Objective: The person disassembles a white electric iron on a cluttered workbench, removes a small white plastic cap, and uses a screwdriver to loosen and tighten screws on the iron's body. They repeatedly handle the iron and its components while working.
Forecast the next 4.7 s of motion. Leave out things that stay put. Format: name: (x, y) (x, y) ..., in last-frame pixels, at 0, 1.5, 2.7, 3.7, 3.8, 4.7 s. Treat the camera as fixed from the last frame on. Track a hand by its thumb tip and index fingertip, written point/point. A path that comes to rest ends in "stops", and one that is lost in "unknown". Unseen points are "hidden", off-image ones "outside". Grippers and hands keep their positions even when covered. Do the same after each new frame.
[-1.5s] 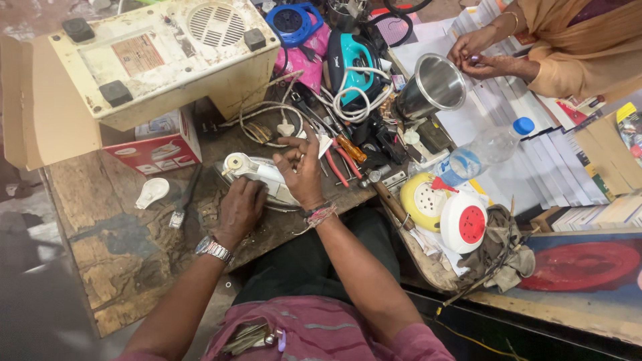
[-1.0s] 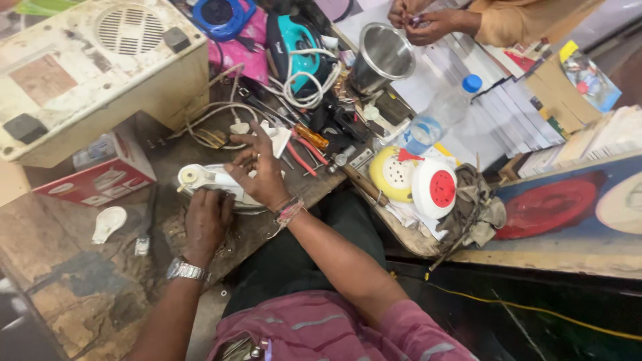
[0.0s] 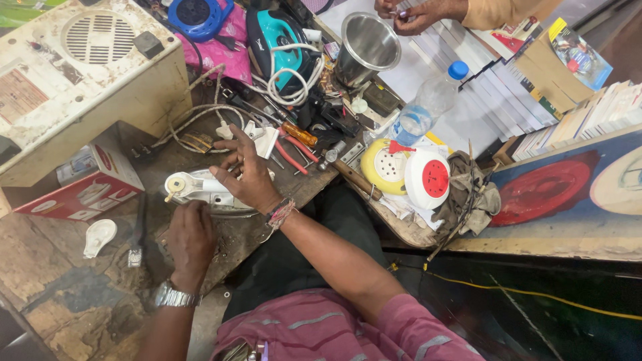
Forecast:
white electric iron: (209, 191) (216, 202) (210, 193) stops
small metal screw: hidden (175, 163) (184, 194) (192, 233) (192, 233) hidden
left hand: (208, 208)/(203, 204) (166, 170)/(166, 159) (174, 185)/(176, 190) (187, 243)/(183, 231) (188, 243)/(182, 232) (186, 239)/(176, 239)
right hand: (213, 172)/(233, 125) (229, 163)/(238, 126) (192, 208)/(185, 184) (208, 228)/(196, 225) (209, 229)/(196, 224) (213, 202)/(218, 198)

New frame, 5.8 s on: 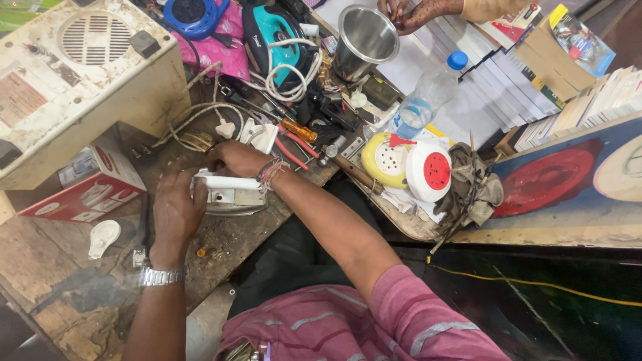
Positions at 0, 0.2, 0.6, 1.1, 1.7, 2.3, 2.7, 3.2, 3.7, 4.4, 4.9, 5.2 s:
small metal screw: hidden hidden hidden hidden hidden hidden hidden hidden (221, 151) (215, 160) (210, 172) (211, 172)
left hand: (202, 182)/(195, 168) (203, 183)/(196, 168) (203, 181)/(196, 169) (205, 181)/(197, 167) (207, 181)/(199, 167) (215, 179)/(206, 167) (216, 177)/(207, 167) (216, 178)/(208, 168) (214, 178)/(198, 159) (207, 169)/(202, 162) (197, 172)/(206, 175) (198, 172)/(205, 176)
right hand: (209, 176)/(205, 168) (213, 177)/(211, 168) (216, 177)/(210, 168) (216, 178)/(212, 172) (217, 179)/(210, 171) (227, 177)/(221, 170) (231, 172)/(226, 168) (226, 176)/(222, 169) (228, 151)/(227, 147) (219, 173)/(213, 154) (217, 179)/(211, 163) (216, 183)/(204, 163)

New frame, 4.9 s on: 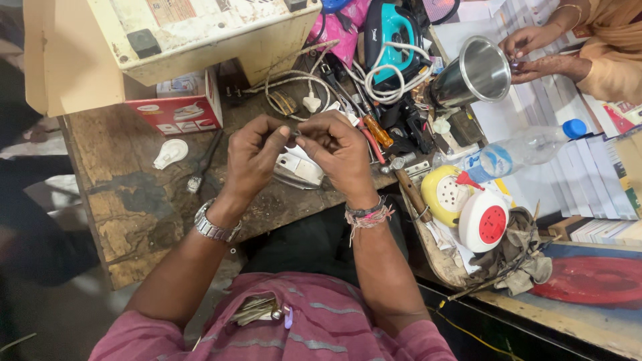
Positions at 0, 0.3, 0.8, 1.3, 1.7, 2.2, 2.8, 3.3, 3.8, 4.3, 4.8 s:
white electric iron: (296, 167) (296, 167) (296, 167) (281, 154) (278, 155) (280, 154) (282, 156) (280, 152) (297, 137) (292, 137) (293, 143)
left hand: (284, 128)/(288, 134) (284, 129)/(287, 135) (280, 131)/(279, 151) (234, 165)/(221, 175) (238, 160)/(222, 154) (241, 151)/(233, 137) (243, 141)/(232, 122) (253, 138)/(239, 120) (266, 110)/(250, 87) (267, 132)/(250, 108) (273, 124)/(266, 108)
right hand: (299, 142)/(301, 125) (296, 145)/(296, 122) (292, 152)/(298, 139) (294, 165)/(297, 140) (297, 161)/(299, 143) (297, 159)/(300, 141) (299, 162)/(303, 142) (296, 156)/(297, 133) (309, 149)/(317, 128) (308, 149)/(313, 129) (304, 154)/(307, 128)

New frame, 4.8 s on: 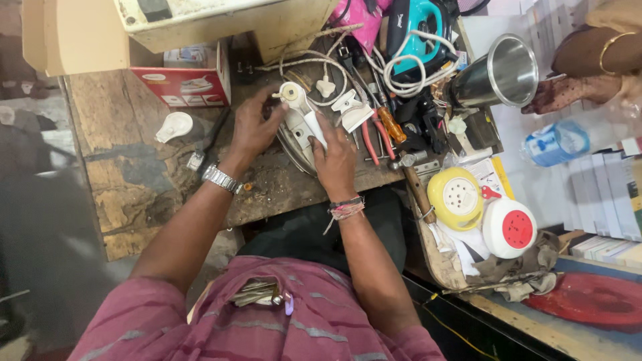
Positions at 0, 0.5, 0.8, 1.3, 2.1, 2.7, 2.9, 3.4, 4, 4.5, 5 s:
round cream dial with lever: (290, 93) (290, 93) (290, 92) (285, 91) (258, 108) (246, 118) (244, 117) (239, 117) (233, 116) stops
purple pen: (289, 304) (289, 304) (289, 304) (289, 304) (289, 304) (289, 304) (289, 304) (289, 304) hidden hidden (558, 255)
left hand: (284, 105)/(277, 88) (276, 90)/(277, 96) (275, 82)/(278, 88) (258, 77)/(263, 87) (242, 94)/(246, 103) (244, 132)/(240, 113) (259, 122)/(260, 100) (275, 115)/(287, 91) (286, 116)/(289, 92) stops
right hand: (313, 140)/(319, 113) (312, 139)/(319, 113) (312, 139)/(319, 111) (311, 137)/(319, 112) (311, 137)/(320, 112) (309, 137)/(317, 110) (307, 139)/(315, 111) (305, 137)/(312, 107) (282, 330)/(256, 317) (324, 338)/(299, 338) (562, 275)/(555, 265)

